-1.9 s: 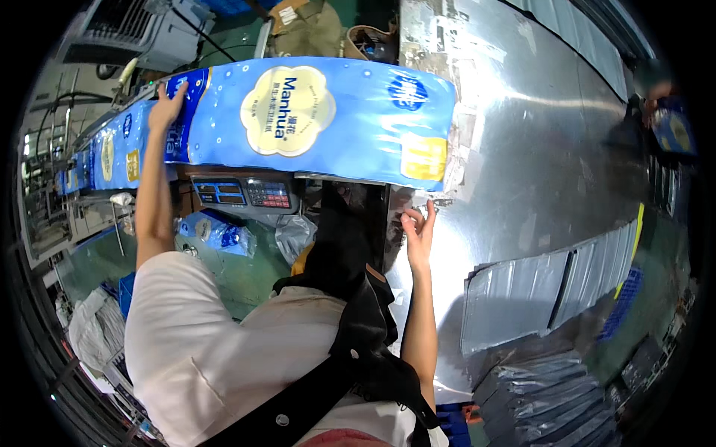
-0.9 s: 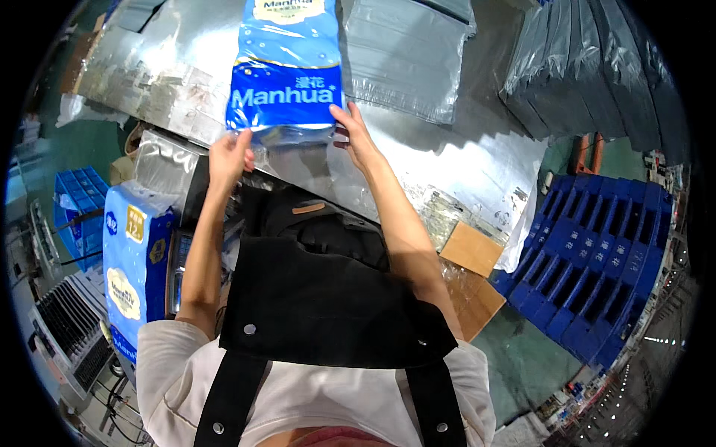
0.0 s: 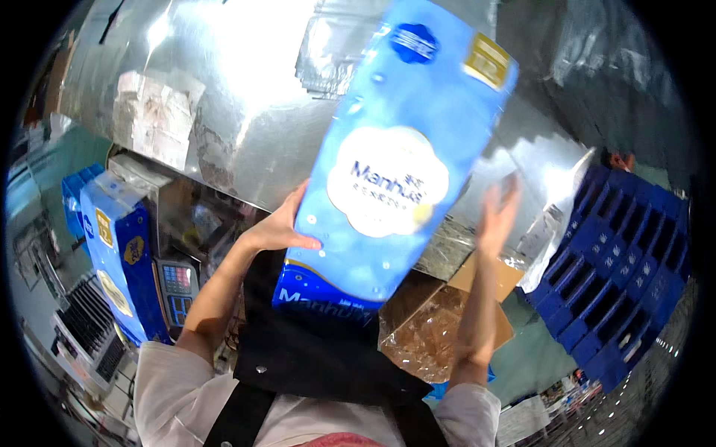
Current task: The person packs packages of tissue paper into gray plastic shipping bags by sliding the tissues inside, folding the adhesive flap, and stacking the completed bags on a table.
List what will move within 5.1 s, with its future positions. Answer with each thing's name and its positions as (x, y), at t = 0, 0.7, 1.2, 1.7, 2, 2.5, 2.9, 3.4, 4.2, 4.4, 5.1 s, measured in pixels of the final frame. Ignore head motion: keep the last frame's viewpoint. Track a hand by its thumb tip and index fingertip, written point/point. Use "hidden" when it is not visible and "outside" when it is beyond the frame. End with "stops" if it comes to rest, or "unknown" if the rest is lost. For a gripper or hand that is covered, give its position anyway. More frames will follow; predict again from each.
blue Manhua tissue pack: (389, 173) (378, 189) (378, 189) (378, 189) (378, 189) (351, 258) hidden hidden hidden hidden hidden
gray plastic shipping bag: (333, 50) (398, 50) (440, 55) (426, 20) (390, 132) (385, 164) (386, 146) (384, 142) (370, 157) (370, 157) (398, 107)
left hand: (325, 244)/(324, 181) (391, 3)/(378, 1) (346, 40)/(345, 38) (329, 94)/(331, 96) (283, 239)/(279, 233) (299, 208)/(313, 212) (294, 189)/(293, 198) (292, 182)/(285, 192) (253, 172)/(249, 172) (258, 143)/(258, 113) (318, 86)/(322, 75)
right hand: (480, 199)/(505, 183) (441, 22)/(457, 25) (496, 92)/(495, 85) (474, 150)/(478, 147) (385, 272)/(385, 269) (432, 245)/(421, 231) (418, 237)/(416, 242) (367, 177)/(381, 162) (434, 341)/(437, 331) (444, 272)/(446, 259) (466, 147)/(467, 140)

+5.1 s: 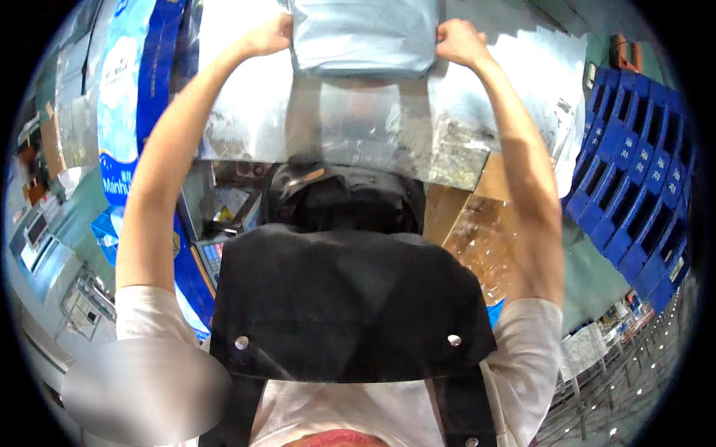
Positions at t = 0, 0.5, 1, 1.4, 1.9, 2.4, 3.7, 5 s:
blue Manhua tissue pack: (132, 80) (132, 80) (132, 80) (132, 80) (132, 80) (154, 70) (386, 59) (371, 52)
gray plastic shipping bag: (364, 34) outside outside outside hidden hidden hidden hidden
left hand: (286, 39)/(287, 30) outside outside unknown
right hand: (436, 47)/(435, 42) (477, 11)/(475, 3) (546, 3)/(536, 1) outside outside (507, 35)/(522, 40) (457, 128)/(441, 124) outside

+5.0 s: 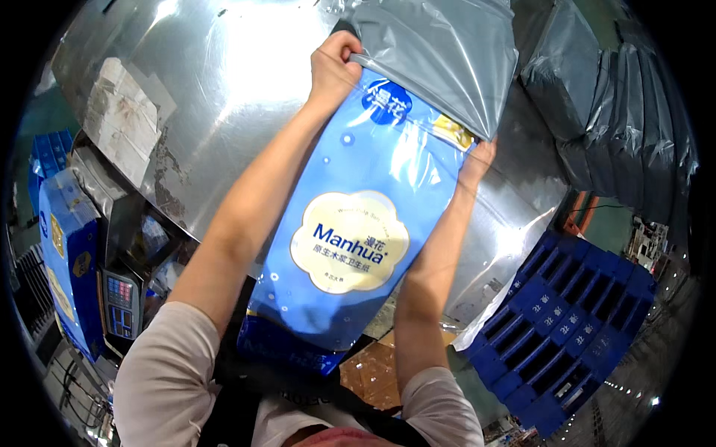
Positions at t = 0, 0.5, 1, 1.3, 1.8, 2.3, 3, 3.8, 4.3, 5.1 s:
blue Manhua tissue pack: (352, 223) (352, 223) (352, 223) (276, 295) hidden hidden hidden hidden hidden hidden
gray plastic shipping bag: (436, 56) (493, 86) (325, 187) (319, 186) (331, 183) (320, 182) (322, 152) (315, 172) (330, 154) (549, 90)
left hand: (352, 65)/(361, 52) (332, 70)/(333, 68) (233, 249)/(233, 239) (229, 250)/(225, 246) (232, 226)/(224, 229) (229, 213)/(225, 211) (244, 200)/(257, 198) (217, 200)/(227, 194) (282, 105)/(285, 104) (604, 37)/(601, 52)
right hand: (476, 129)/(487, 116) (474, 121)/(465, 121) (325, 300)/(334, 296) (276, 268)/(277, 256) (280, 244)/(284, 233) (304, 287)/(303, 281) (368, 251)/(356, 240) (380, 272)/(372, 261) (396, 176)/(399, 168) (637, 142)/(626, 127)

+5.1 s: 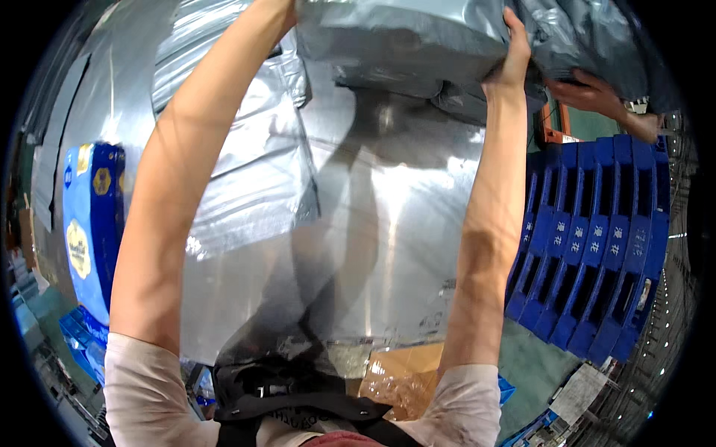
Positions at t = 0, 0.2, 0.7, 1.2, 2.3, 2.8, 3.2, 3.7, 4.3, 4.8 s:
blue Manhua tissue pack: (89, 235) (89, 235) (69, 230) (116, 247) (274, 366) (249, 364) (249, 364) (249, 364) hidden hidden
gray plastic shipping bag: (403, 36) (412, 29) (468, 25) (468, 25) (468, 25) (468, 25) (468, 25) hidden hidden hidden
gray plastic shipping bag: (255, 168) (255, 168) (255, 168) (255, 168) (255, 168) (284, 147) (236, 186) (241, 233) (241, 249) (244, 276)
left hand: outside outside (75, 208)/(70, 201) (109, 263)/(116, 260) (208, 293)/(203, 283) (184, 201)/(182, 194) (172, 256)/(167, 258) (212, 340)/(208, 335) (211, 348)/(210, 351) (210, 353)/(212, 355)
right hand: (490, 19)/(467, 13) (445, 30)/(448, 32) (301, 255)/(307, 252) (155, 231)/(165, 223) (299, 261)/(321, 233) (214, 236)/(218, 216) (284, 212)/(284, 197) (316, 329)/(317, 326) (314, 334)/(323, 333) (239, 331)/(244, 320)

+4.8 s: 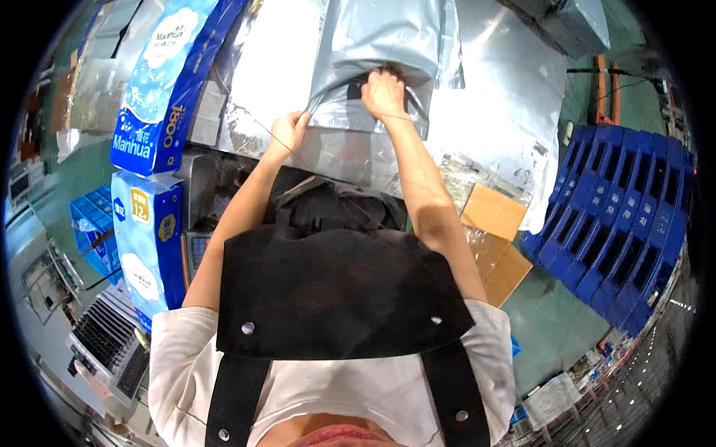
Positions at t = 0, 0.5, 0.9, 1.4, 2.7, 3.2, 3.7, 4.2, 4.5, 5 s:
blue Manhua tissue pack: (166, 67) (166, 67) (166, 67) (166, 67) (166, 67) (166, 67) (166, 67) (211, 47) (249, 19) (355, 75)
gray plastic shipping bag: (378, 56) (371, 73) (366, 83) (372, 71) outside outside outside stops
left hand: (308, 114)/(302, 126) (308, 106)/(300, 112) (296, 109)/(293, 117) (293, 94)/(322, 87) outside unknown
right hand: (362, 89)/(373, 79) (344, 125)/(345, 121) (446, 239)/(446, 230) (428, 119)/(419, 111) (590, 13)/(583, 0) outside (551, 54)/(547, 56) (266, 86)/(257, 98) (279, 26)/(277, 30) (392, 199)/(414, 142)

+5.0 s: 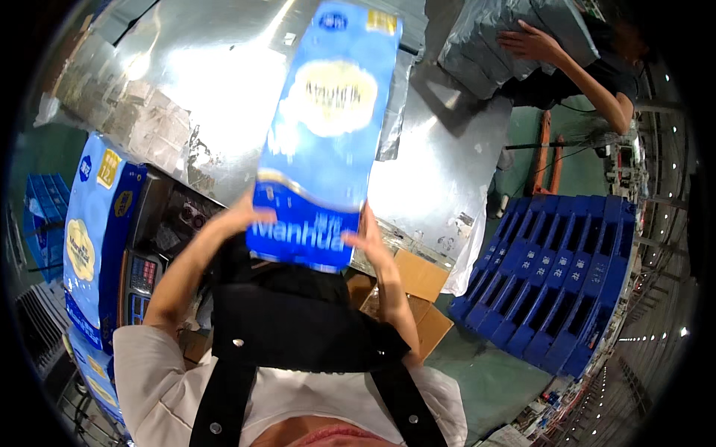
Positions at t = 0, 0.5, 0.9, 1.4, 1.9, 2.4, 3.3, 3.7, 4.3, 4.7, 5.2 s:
blue Manhua tissue pack: (324, 129) (356, 221) (310, 251) (310, 251) (310, 251) hidden hidden hidden hidden hidden hidden
gray plastic shipping bag: (395, 106) (326, 96) (375, 79) (353, 111) (321, 164) (324, 199) (320, 207) (314, 206) (311, 179) (312, 165) (329, 182)
left hand: (280, 223)/(285, 188) (311, 133)/(319, 122) (323, 102)/(322, 98) (282, 159)/(282, 148) (261, 212)/(264, 210) (271, 279)/(272, 273) (257, 265)/(246, 256) (250, 253)/(246, 252) (249, 246)/(272, 244) (259, 200)/(267, 192) (322, 158)/(322, 154)
right hand: (346, 238)/(367, 194) (401, 109)/(418, 108) (348, 133)/(364, 135) (396, 167)/(393, 161) (370, 234)/(367, 232) (348, 296)/(350, 292) (295, 273)/(298, 268) (335, 324)/(333, 317) (365, 273)/(352, 268) (374, 220)/(374, 218) (421, 215)/(421, 188)

